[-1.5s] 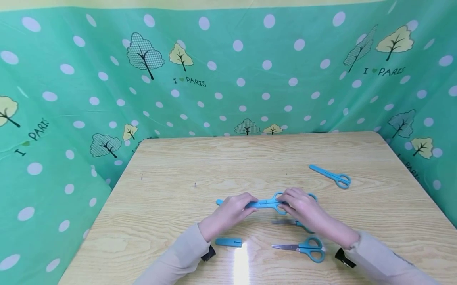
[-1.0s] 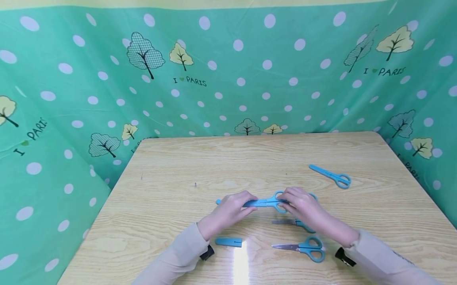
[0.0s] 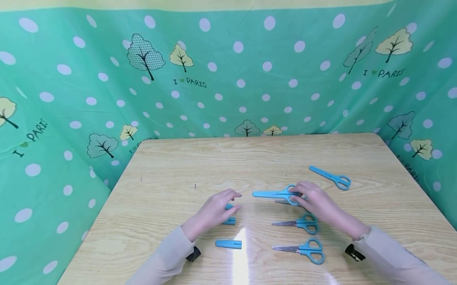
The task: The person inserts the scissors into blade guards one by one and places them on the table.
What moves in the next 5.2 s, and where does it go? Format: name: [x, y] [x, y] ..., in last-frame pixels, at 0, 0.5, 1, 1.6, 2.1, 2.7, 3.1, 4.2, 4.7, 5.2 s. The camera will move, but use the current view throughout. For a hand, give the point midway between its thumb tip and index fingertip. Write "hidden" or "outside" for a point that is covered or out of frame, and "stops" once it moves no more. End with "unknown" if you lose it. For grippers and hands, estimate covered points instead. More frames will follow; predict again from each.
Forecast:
blue scissors in blade guard: [278, 195] [286, 187] [292, 182] [294, 180] stops
left hand: [238, 204] [229, 205] [223, 206] [218, 207] [216, 208] [211, 208] [208, 208] [208, 207] [211, 205] [216, 204]
right hand: [290, 198] [296, 191] [301, 186] [302, 182] [300, 181] [298, 180] [299, 181] [299, 183] [302, 185] [303, 190]

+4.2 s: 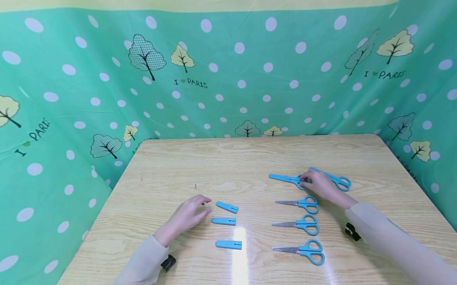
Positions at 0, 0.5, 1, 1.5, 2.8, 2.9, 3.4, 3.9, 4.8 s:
left hand: [208, 207] [211, 206] [216, 204] [222, 205] [227, 208] stops
right hand: [299, 183] [302, 185] [303, 191] [305, 198] [308, 206] stops

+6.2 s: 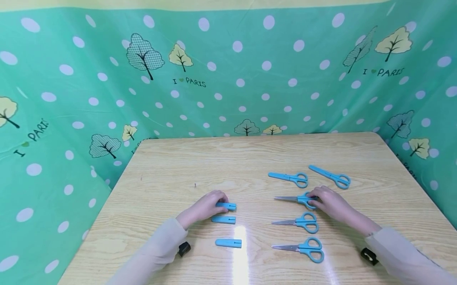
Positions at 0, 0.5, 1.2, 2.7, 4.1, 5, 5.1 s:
blue-handled scissors: [297, 199] [296, 199] [290, 202] [282, 206] [281, 207] [277, 207] [277, 207]
blue blade guard: [226, 206] [226, 205] [231, 204] [239, 206] [241, 207] [245, 208] [246, 208]
left hand: [226, 209] [226, 209] [231, 208] [239, 210] [242, 211] [245, 213] [246, 212]
right hand: [308, 201] [307, 202] [300, 205] [292, 209] [291, 209] [286, 210] [285, 210]

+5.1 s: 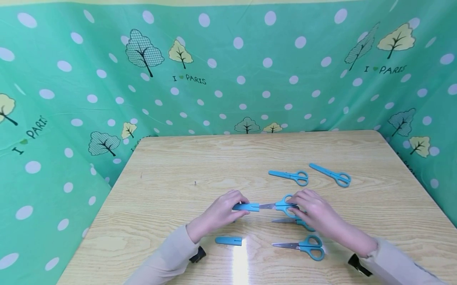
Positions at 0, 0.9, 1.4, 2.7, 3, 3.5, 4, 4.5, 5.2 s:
blue-handled scissors: [278, 206] [274, 207] [274, 207] [272, 208] [271, 207] [271, 209] [273, 208] [279, 204] [288, 201]
blue blade guard: [246, 207] [251, 208] [252, 207] [255, 208] [256, 208] [256, 209] [257, 208] [263, 204] [273, 200]
left hand: [247, 211] [252, 212] [253, 211] [256, 213] [257, 212] [257, 213] [257, 210] [248, 209] [233, 210]
right hand: [286, 208] [282, 209] [283, 210] [281, 212] [278, 211] [278, 212] [280, 210] [287, 208] [299, 205]

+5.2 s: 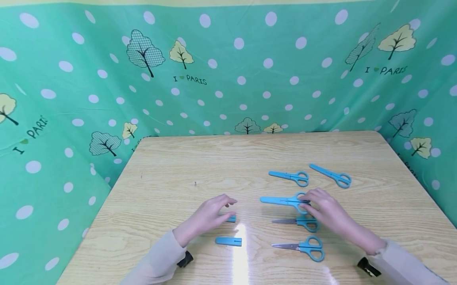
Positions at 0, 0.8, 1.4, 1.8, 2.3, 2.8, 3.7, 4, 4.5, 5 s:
blue-handled scissors: [288, 202] [301, 197] [308, 196] [311, 196] [312, 195] stops
blue blade guard: [273, 200] [286, 195] [294, 194] [297, 194] [299, 193] stops
left hand: [233, 210] [223, 210] [216, 210] [213, 211] [210, 211] [209, 213] [209, 214] [211, 213] [216, 214] [220, 217]
right hand: [299, 206] [312, 201] [320, 200] [322, 200] [324, 198] [326, 200] [326, 200] [324, 200] [316, 207] [311, 214]

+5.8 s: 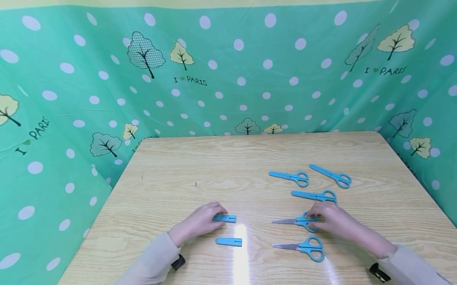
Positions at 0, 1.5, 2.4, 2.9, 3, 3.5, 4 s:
blue-handled scissors: [297, 222] [297, 222] [297, 221] [296, 220] [296, 219] [297, 216] [295, 213]

